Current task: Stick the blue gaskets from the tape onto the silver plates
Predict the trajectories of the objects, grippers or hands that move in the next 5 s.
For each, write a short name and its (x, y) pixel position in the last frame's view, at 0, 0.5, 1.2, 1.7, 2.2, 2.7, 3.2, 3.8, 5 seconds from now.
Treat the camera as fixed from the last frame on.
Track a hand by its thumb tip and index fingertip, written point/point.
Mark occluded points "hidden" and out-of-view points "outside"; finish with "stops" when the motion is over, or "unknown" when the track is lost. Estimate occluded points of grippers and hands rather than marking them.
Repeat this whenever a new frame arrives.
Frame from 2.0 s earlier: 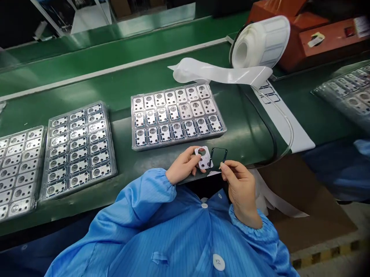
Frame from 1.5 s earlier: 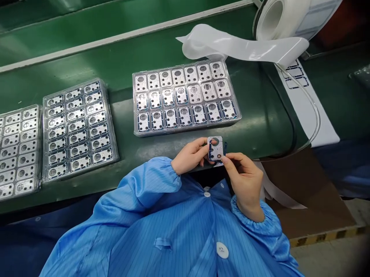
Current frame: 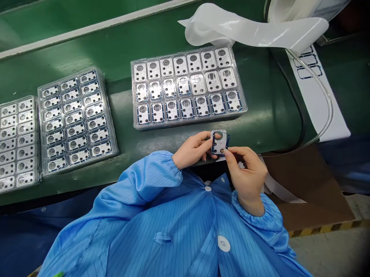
silver plate: (218, 142) (218, 143) (219, 143) (219, 143) (219, 142) (217, 139) (217, 140) (218, 142) (223, 151)
blue gasket: (220, 144) (220, 144) (220, 144) (220, 144) (220, 143) (218, 142) (218, 142) (219, 143) (224, 151)
left hand: (215, 140)/(222, 137) (215, 141)/(222, 137) (216, 141)/(223, 138) (216, 141)/(223, 138) (217, 141)/(222, 138) (216, 138)/(221, 135) (215, 139)/(221, 135) (217, 140)/(223, 138) (223, 147)/(228, 145)
right hand: (225, 152)/(224, 152) (226, 152)/(225, 152) (226, 152)/(225, 152) (226, 152)/(225, 152) (226, 151)/(224, 153) (231, 160)/(220, 148) (232, 157)/(222, 147) (234, 157)/(224, 146) (238, 148)/(232, 141)

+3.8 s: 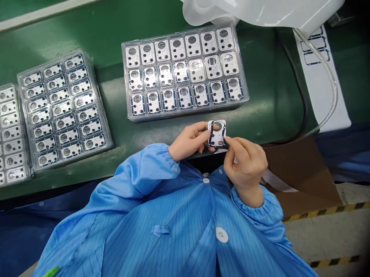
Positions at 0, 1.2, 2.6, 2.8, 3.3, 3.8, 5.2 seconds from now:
silver plate: (217, 133) (222, 142) (221, 144) (221, 144) (221, 144) (222, 144) (227, 141)
blue gasket: (218, 135) (223, 142) (221, 145) (221, 145) (221, 145) (222, 145) (227, 141)
left hand: (216, 132)/(221, 129) (222, 139)/(227, 136) (222, 141)/(229, 139) (220, 141)/(229, 139) (219, 141)/(229, 138) (222, 141)/(230, 139) (224, 146)/(225, 145)
right hand: (233, 148)/(223, 138) (237, 139)/(231, 132) (233, 136)/(233, 137) (233, 136)/(233, 136) (233, 136)/(232, 137) (232, 137)/(234, 135) (238, 135)/(235, 140)

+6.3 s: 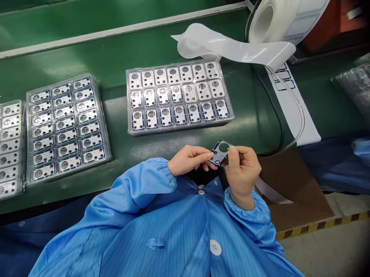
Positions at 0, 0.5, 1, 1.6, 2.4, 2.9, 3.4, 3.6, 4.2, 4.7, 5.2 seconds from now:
silver plate: (220, 154) (221, 156) (211, 167) (193, 90) (190, 88) stops
blue gasket: (220, 154) (221, 156) (210, 168) (192, 91) (190, 89) stops
blue gasket: hidden hidden hidden hidden hidden hidden (263, 179) (270, 176) (281, 176) (281, 178) (300, 193)
white gasket tape strip: (294, 108) (294, 108) (294, 108) (294, 108) (294, 108) (310, 109) (338, 111) (342, 111) (345, 105) (336, 105) (311, 113)
left hand: (219, 155)/(216, 164) (220, 169)/(221, 168) (219, 155)/(208, 159) (190, 84)/(191, 84) (202, 118)/(201, 105) (236, 189)/(238, 187) (261, 177)/(272, 159) (268, 174)/(274, 163) (274, 178)/(272, 172) (278, 182)/(275, 172) (254, 193)/(261, 170)
right hand: (230, 148)/(227, 153) (231, 148)/(227, 154) (217, 158)/(216, 164) (253, 162)/(239, 160) (279, 151)/(271, 152) unknown

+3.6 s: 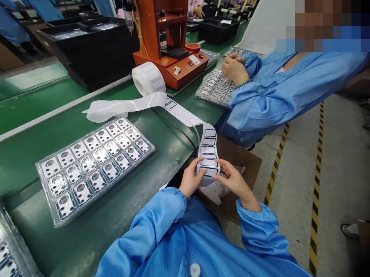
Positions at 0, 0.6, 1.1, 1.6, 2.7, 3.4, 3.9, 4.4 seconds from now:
silver plate: (123, 141) (123, 141) (123, 141) (123, 141) (123, 141) (119, 137) (149, 188) (154, 185)
blue gasket: (208, 172) (210, 168) (210, 169) (212, 178) (188, 169) (182, 171) (167, 174) (158, 184)
left hand: (206, 171)/(205, 160) (209, 172)/(207, 167) (212, 174)/(209, 166) (211, 191)/(204, 169) (129, 145)/(121, 136) (125, 143)/(121, 134) (146, 183)/(149, 183) (150, 186)/(155, 180)
right hand: (213, 174)/(214, 161) (221, 170)/(218, 162) (220, 169)/(218, 169) (225, 181)/(220, 179) (193, 175)/(194, 172) (187, 176)/(189, 173) (169, 180)/(171, 176) (162, 190)/(164, 187)

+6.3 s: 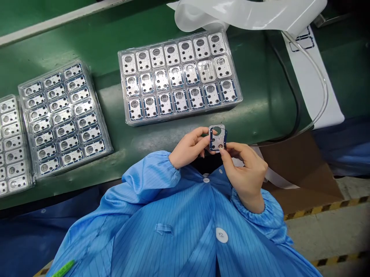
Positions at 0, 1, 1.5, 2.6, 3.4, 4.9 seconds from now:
silver plate: (217, 138) (216, 137) (213, 132) (214, 135) (216, 138) (214, 147)
blue gasket: (218, 139) (216, 139) (213, 136) (215, 137) (216, 139) (214, 148)
left hand: (216, 136)/(217, 135) (216, 136)/(217, 134) (213, 132)/(213, 130) (214, 134)/(215, 132) (215, 136)/(216, 134) (216, 135)/(215, 143)
right hand: (223, 149)/(223, 147) (222, 151)/(220, 147) (222, 158)/(214, 142) (224, 154)/(221, 138) (235, 140)/(225, 137) (220, 146)/(218, 151)

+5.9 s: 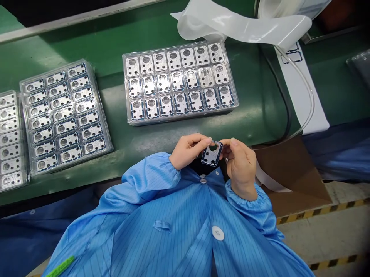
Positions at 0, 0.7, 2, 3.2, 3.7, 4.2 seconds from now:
silver plate: (212, 154) (211, 137) (195, 74) stops
blue gasket: (212, 155) (211, 138) (195, 75) stops
white gasket tape strip: (303, 93) (303, 93) (288, 94) (326, 90) (326, 87) (338, 91)
blue gasket: hidden hidden hidden (283, 160) (284, 163) (303, 173)
left hand: (217, 139)/(214, 148) (217, 121)/(214, 127) (237, 175)/(235, 174) (274, 162)/(274, 157) (279, 165)/(278, 160) unknown
right hand: (230, 140)/(217, 148) (230, 147)/(221, 145) (270, 136)/(270, 132) (302, 171)/(303, 163) (308, 169)/(298, 166) (328, 187)/(312, 180)

